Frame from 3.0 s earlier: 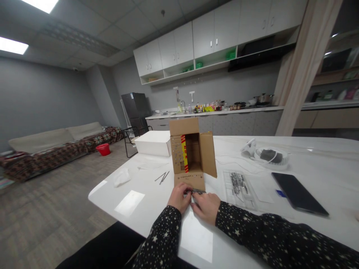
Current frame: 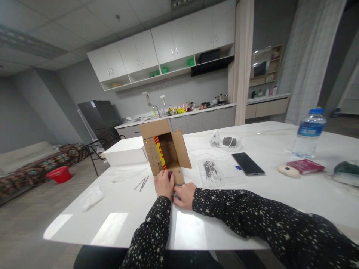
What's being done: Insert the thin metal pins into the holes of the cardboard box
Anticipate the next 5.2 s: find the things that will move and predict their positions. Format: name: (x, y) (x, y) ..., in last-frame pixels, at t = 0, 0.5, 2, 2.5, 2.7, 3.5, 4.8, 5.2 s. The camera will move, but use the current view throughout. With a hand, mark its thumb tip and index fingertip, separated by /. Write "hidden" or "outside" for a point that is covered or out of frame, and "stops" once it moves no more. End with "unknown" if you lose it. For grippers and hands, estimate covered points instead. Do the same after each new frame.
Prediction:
thin metal pin: hidden hidden hidden (167, 178) (169, 180) (170, 185) hidden hidden
left hand: (172, 175)/(172, 173) (172, 175)/(173, 174) (173, 174)/(173, 174) (170, 176)/(169, 176) (171, 180)/(170, 180) (171, 185)/(172, 184) stops

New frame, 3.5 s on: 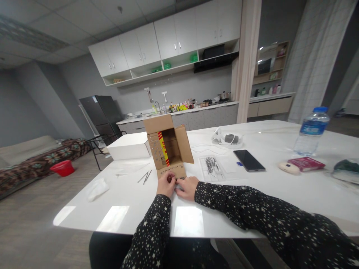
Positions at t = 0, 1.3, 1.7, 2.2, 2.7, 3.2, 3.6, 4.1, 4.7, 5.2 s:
thin metal pin: (173, 179) hidden hidden hidden hidden (168, 176) (165, 175) (166, 174) stops
left hand: (174, 178)/(175, 177) (174, 180)/(176, 178) (173, 181)/(176, 178) (172, 183)/(176, 177) (173, 182)/(175, 177) (169, 179)/(170, 174) (166, 177)/(166, 173) (166, 179)/(168, 173) (170, 178)/(170, 174) (169, 177)/(170, 174)

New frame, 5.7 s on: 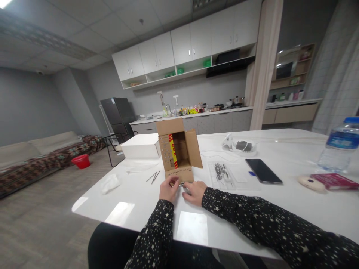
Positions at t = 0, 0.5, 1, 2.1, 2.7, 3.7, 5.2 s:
thin metal pin: (177, 179) (176, 179) (170, 176) (168, 173) (169, 173) (170, 174) (172, 174)
left hand: (178, 181)/(178, 178) (178, 180)/(178, 180) (173, 177)/(171, 177) (170, 174)/(170, 173) (171, 173)/(170, 173) (170, 176)/(172, 174) (181, 183)/(183, 183)

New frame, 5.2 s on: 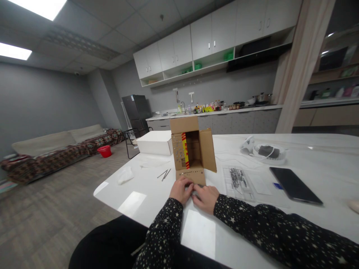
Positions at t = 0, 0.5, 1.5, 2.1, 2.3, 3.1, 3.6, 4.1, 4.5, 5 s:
thin metal pin: hidden hidden (189, 184) (177, 178) (175, 177) stops
left hand: (192, 185)/(194, 185) (192, 185)/(196, 184) (189, 186)/(190, 186) (180, 177)/(180, 177) (178, 176)/(178, 174) (177, 176)/(176, 173) (178, 176)/(177, 174) stops

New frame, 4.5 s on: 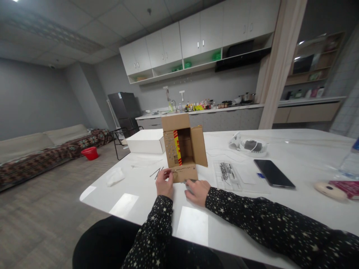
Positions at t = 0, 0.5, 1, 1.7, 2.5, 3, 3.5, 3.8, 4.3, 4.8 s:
thin metal pin: (170, 172) (170, 172) (174, 171) stops
left hand: (172, 172)/(171, 171) (173, 172)/(171, 171) (175, 173)/(176, 171) (178, 178)/(179, 171) (184, 181)/(186, 179) (184, 182)/(185, 182) stops

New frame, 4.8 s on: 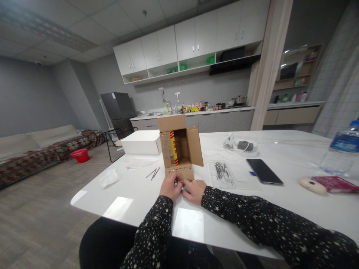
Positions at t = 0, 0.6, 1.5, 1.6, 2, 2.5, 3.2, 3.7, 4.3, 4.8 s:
thin metal pin: hidden (179, 179) (167, 176) (166, 176) (166, 176) (171, 171) (174, 170) stops
left hand: (178, 183)/(180, 182) (178, 182)/(179, 181) (170, 175)/(171, 173) (170, 174)/(170, 173) (169, 174)/(169, 173) (171, 173)/(172, 171) (173, 174)/(176, 171) (171, 174)/(172, 173) (172, 175)/(173, 173) (175, 176)/(175, 171)

